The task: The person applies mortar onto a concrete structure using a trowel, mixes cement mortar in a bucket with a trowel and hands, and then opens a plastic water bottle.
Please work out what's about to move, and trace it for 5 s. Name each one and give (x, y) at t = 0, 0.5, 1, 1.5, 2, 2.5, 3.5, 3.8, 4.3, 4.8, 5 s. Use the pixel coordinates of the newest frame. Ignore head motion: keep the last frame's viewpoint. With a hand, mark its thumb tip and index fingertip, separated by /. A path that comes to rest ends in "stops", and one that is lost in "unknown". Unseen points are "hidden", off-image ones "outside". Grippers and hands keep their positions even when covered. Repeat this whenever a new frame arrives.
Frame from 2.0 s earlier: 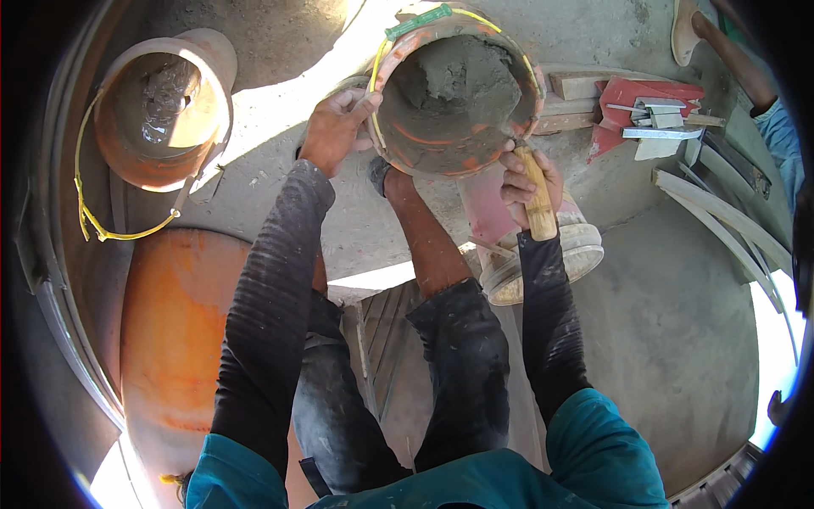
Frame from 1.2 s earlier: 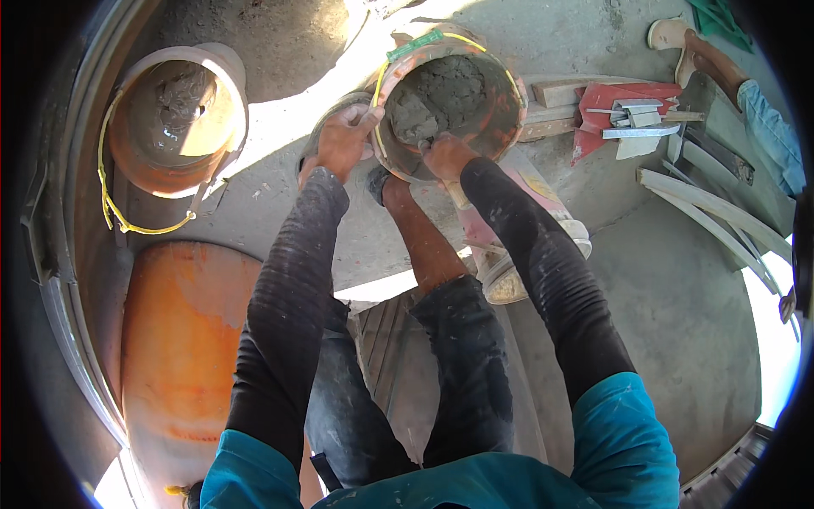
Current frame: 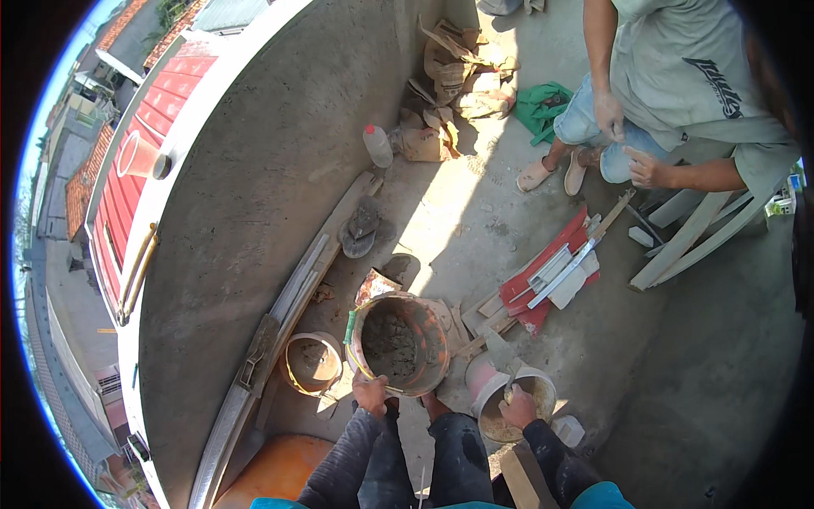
mortar bucket with yellow handle: (398, 344) (401, 281) (437, 217) (428, 187) (420, 171) stops
wooden-handled trowel: (506, 369) (527, 376) (513, 284) (453, 149) (456, 132) (448, 129) (443, 161) (441, 145) (448, 138) (438, 188) (442, 193)
left hand: (386, 378)/(377, 364) (379, 318)/(374, 316) (416, 247)/(411, 244) (409, 214)/(408, 212) (397, 192)/(388, 191) (426, 269)/(410, 266) (422, 268)/(412, 264) (421, 272)/(412, 267) (422, 272)/(412, 271) (428, 283)/(417, 282) (431, 282)/(421, 282)
right hand: (499, 404)/(512, 389) (516, 404)/(530, 395) (505, 310)/(514, 307) (457, 153)/(458, 159) (452, 125)/(450, 131) (441, 142)/(446, 146) (449, 165)/(450, 163) (449, 155)/(451, 151) (460, 155)/(462, 148) (456, 202)/(459, 194) (433, 212)/(437, 212)

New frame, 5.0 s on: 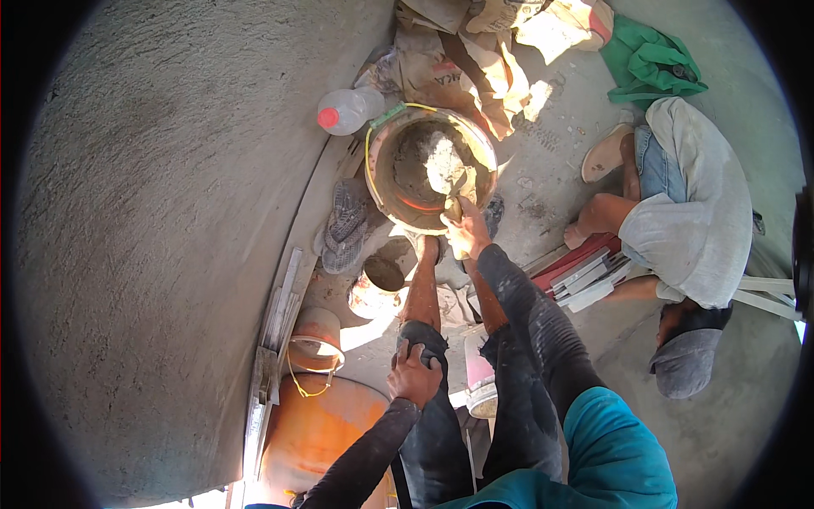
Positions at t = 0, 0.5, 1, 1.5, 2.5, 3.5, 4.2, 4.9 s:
mortar bucket with yellow handle: (430, 169) (430, 169) (430, 169) (430, 169) (430, 169) (430, 169) (413, 172) (446, 212)
wooden-handled trowel: (448, 181) (432, 215) (431, 214) (467, 112) (458, 79) (443, 189) (437, 187) (449, 228)
left hand: (424, 364)/(412, 349) (423, 362)/(411, 348) (419, 360)/(406, 345) (419, 357)/(406, 345) (428, 363)/(415, 351) (434, 359)/(418, 347) (373, 194)/(365, 184) (403, 253)/(395, 235)
right hand: (431, 222)/(437, 211) (431, 230)/(431, 232) (436, 232)/(424, 238) (487, 174)/(493, 144) (462, 98)/(465, 88) (463, 235)/(466, 206) (448, 215)/(450, 194) (478, 258)/(480, 248)

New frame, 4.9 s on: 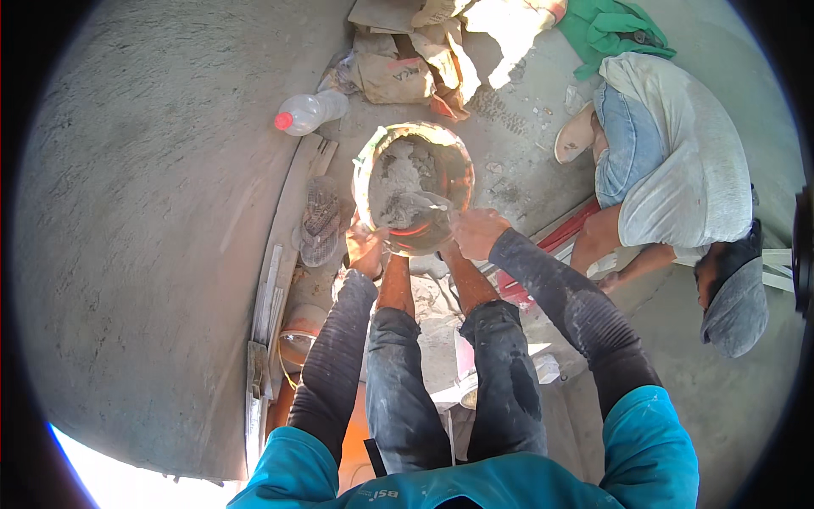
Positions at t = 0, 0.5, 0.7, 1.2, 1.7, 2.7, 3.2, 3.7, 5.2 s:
mortar bucket with yellow handle: (413, 188) (410, 298) (406, 340) (366, 407) (402, 422) (454, 399) (446, 401) stops
wooden-handled trowel: (426, 207) (410, 264) (401, 264) (441, 408) stops
clear plastic water bottle: (312, 112) (312, 112) (312, 112) (312, 112) (312, 112) (312, 112) (312, 112) (312, 112) outside
left hand: (382, 233)/(376, 216) (371, 344)/(362, 318) (363, 371)/(356, 354) (336, 398)/(334, 392) (357, 413)/(355, 407) (433, 373)/(434, 369) (371, 407)/(374, 390) (275, 225)/(278, 199) outside
right hand: (456, 236)/(459, 227) (435, 343)/(437, 332) (422, 362)/(425, 348) (463, 443)/(458, 430) (405, 474)/(399, 466) (380, 441)/(381, 436) (391, 440)/(384, 432) (397, 434)/(387, 427) outside

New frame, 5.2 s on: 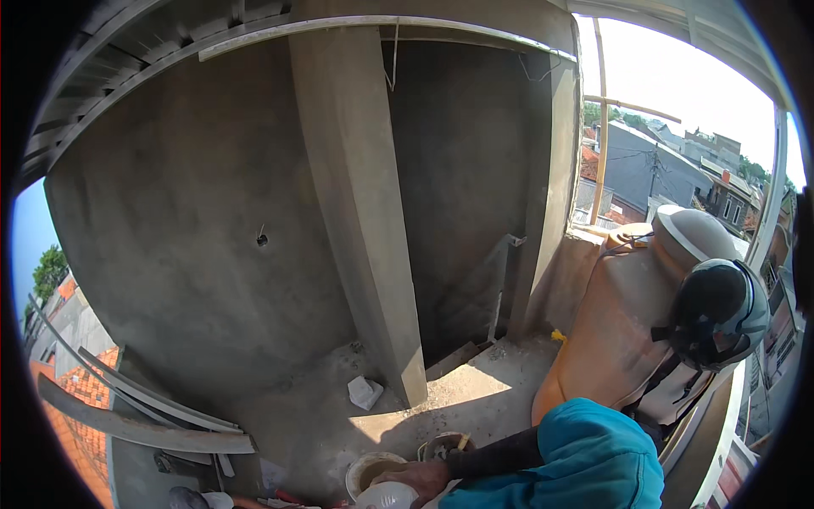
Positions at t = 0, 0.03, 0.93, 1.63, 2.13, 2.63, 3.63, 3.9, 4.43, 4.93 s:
clear plastic water bottle: (385, 498) (387, 493) (387, 477) (420, 416) (522, 336) (546, 260) (543, 323) (451, 342) (448, 436) (452, 461)
red bottle cap: hidden hidden (361, 468) (397, 368) (545, 306) (652, 286) (613, 229) (408, 276) hidden hidden
left hand: outside/(350, 502) outside/(353, 492) (363, 474)/(358, 458) (407, 375)/(381, 350) (742, 270)/(605, 163) unknown
right hand: outside/(375, 483) outside/(372, 479) (406, 505)/(378, 458) (419, 443)/(407, 378) (473, 331)/(529, 243) (503, 277)/(577, 193) (476, 302)/(529, 225) (444, 389)/(421, 311) (461, 458)/(450, 417) (466, 474)/(443, 443)

